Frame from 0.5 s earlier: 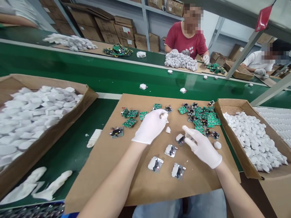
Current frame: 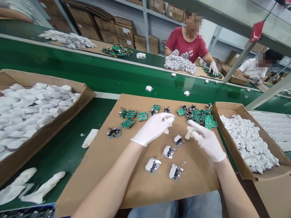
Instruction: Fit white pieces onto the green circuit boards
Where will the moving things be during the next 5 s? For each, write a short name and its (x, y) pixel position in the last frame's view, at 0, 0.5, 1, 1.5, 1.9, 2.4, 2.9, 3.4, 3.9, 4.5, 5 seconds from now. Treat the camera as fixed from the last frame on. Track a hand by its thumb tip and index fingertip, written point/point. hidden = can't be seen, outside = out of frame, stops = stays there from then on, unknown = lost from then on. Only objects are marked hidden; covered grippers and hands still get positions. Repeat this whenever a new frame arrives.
left hand: (173, 118)/(175, 118) (150, 116)/(150, 111) (173, 119)/(175, 118) (185, 124)/(185, 126) (182, 120)/(183, 125) (179, 118)/(177, 123) (183, 122)/(179, 124) (180, 114)/(184, 121) (190, 126)/(187, 128) (189, 128)/(185, 133) (192, 135)/(185, 141)
right hand: (191, 131)/(187, 122) (175, 131)/(163, 122) (183, 119)/(180, 111) (195, 114)/(190, 109) (196, 117)/(192, 110) (188, 123)/(184, 123) (189, 122)/(185, 122) (190, 122)/(187, 120) (190, 122)/(186, 120) (187, 127)/(186, 126) (190, 130)/(189, 132)

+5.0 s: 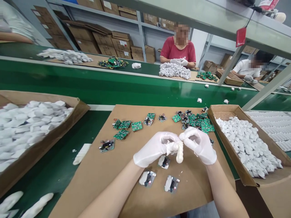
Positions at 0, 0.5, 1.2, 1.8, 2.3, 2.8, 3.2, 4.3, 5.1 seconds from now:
left hand: (184, 144)/(177, 151) (184, 153)/(179, 155) (184, 152)/(179, 157) (186, 163)/(181, 166) (185, 173)/(189, 182) (168, 157)/(198, 137) (175, 150)/(191, 127) (175, 138)/(182, 124) (183, 145)/(189, 129)
right hand: (182, 139)/(183, 140) (184, 142)/(185, 146) (186, 150)/(185, 149) (185, 147)/(184, 150) (180, 155)/(181, 159) (184, 136)/(177, 136) (192, 137)/(189, 123) (187, 138)/(184, 140) (183, 143)/(183, 150)

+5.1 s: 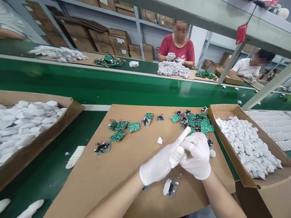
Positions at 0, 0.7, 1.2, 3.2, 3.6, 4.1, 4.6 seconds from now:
left hand: (182, 148)/(188, 130) (178, 143)/(180, 182) unknown
right hand: (182, 145)/(182, 153) (181, 152)/(178, 154) (189, 141)/(187, 145) (182, 143)/(180, 147) (185, 142)/(178, 139) (178, 148)/(177, 156) (180, 153)/(183, 166)

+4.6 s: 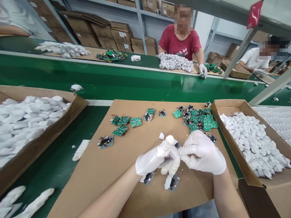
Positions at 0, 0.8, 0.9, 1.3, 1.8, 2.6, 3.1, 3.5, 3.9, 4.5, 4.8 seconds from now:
green circuit board: (148, 117) (148, 117) (148, 117) hidden hidden hidden hidden (156, 117) (181, 143) (188, 147) (188, 150)
right hand: (181, 150)/(184, 163) (180, 152)/(184, 162) (187, 142)/(181, 147) (162, 142)/(160, 126) (183, 131)/(178, 126) (196, 181)/(191, 162) (191, 177)/(193, 157) (201, 175)/(194, 165) (198, 144)/(195, 147) (204, 145)/(197, 140) (194, 155)/(193, 143)

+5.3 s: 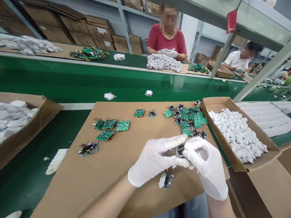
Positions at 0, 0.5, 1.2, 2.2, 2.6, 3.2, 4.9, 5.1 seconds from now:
small white piece: hidden (184, 150) (181, 151) hidden hidden hidden (194, 193) (188, 182)
green circuit board: (181, 151) (179, 151) (177, 150) hidden hidden (204, 216) (198, 197) (193, 166)
left hand: (188, 164)/(186, 139) (186, 162)/(184, 139) (186, 162)/(184, 137) outside outside unknown
right hand: (184, 149)/(187, 154) (188, 149)/(182, 149) (187, 167)/(187, 139) unknown

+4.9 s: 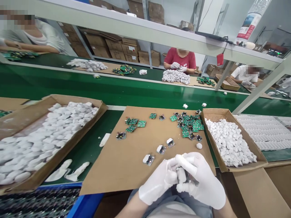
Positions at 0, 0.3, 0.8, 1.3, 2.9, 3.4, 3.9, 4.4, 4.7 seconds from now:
small white piece: (181, 175) (180, 170) (179, 163) stops
green circuit board: (183, 176) (187, 161) (181, 162) stops
green circuit board: (162, 117) (162, 117) (162, 115) (161, 124) hidden hidden (137, 141) stops
handful of white pieces: hidden hidden hidden hidden hidden hidden (240, 121) (205, 154) (202, 156)
left hand: (180, 170)/(186, 171) (165, 140)/(165, 137) (166, 117)/(164, 115) (167, 123)/(163, 117) unknown
right hand: (179, 188)/(178, 156) (181, 165)/(180, 147) (230, 137)/(231, 128) unknown

